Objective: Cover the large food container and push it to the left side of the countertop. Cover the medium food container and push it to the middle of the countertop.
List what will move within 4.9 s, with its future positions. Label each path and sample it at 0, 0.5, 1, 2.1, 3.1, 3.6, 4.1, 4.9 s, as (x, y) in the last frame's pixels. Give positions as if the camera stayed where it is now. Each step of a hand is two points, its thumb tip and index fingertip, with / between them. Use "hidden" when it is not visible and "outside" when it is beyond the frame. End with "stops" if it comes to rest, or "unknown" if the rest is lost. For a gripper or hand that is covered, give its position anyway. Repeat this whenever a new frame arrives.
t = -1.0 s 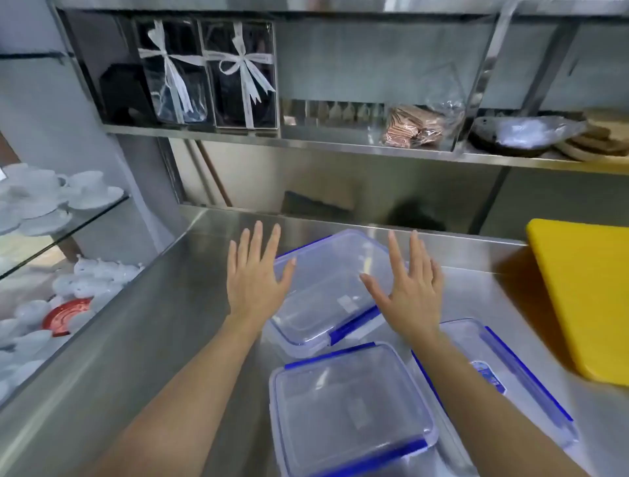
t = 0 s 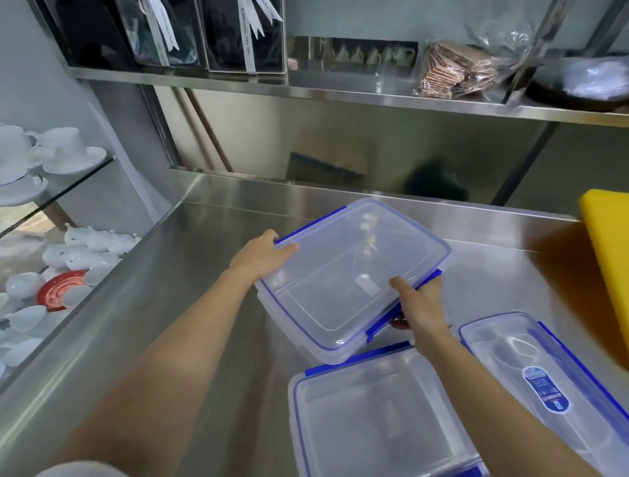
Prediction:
large clear container with blue clips: (352, 277) (283, 251) (269, 248) (258, 245) stops
plain clear container with blue clips: (378, 421) (378, 421) (378, 421) (365, 412) (381, 336) (386, 264) (388, 244) (388, 248)
clear container with blue label: (544, 393) (544, 393) (544, 393) (544, 393) (544, 393) (544, 393) (544, 393) (519, 389)
left hand: (297, 242)/(280, 249) (231, 244)/(212, 260) (214, 233)/(197, 252) (379, 362)/(350, 377) (399, 406)/(355, 350) (391, 293)/(368, 253) (390, 271)/(372, 238) (542, 433)/(495, 393)
right hand: (392, 278)/(411, 273) (316, 273)/(328, 250) (284, 257)/(323, 235) (423, 393)/(433, 361) (417, 330)/(432, 335) (404, 267)/(423, 260) (405, 249)/(424, 238) (548, 368)/(581, 327)

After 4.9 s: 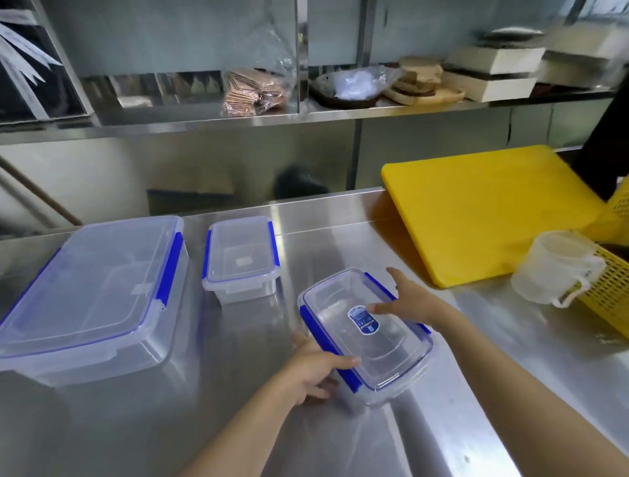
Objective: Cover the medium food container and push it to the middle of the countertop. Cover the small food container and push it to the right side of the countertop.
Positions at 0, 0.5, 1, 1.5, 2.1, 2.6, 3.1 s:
plain clear container with blue clips: (242, 256) (242, 256) (242, 256) (242, 256) (242, 256) (246, 253) (266, 252)
clear container with blue label: (365, 332) (363, 314) (345, 270) (329, 239) (378, 230) stops
left hand: (361, 358)/(331, 343) (378, 355)/(339, 307) (352, 304)/(329, 266) (333, 265)/(315, 239) (383, 256)/(367, 233) (250, 243)/(228, 242) (257, 256)/(233, 248)
right hand: (364, 307)/(384, 268) (375, 336)/(376, 280) (371, 303)/(365, 249) (346, 261)/(344, 223) (396, 252)/(401, 220) (296, 267)/(296, 233) (280, 279)/(278, 243)

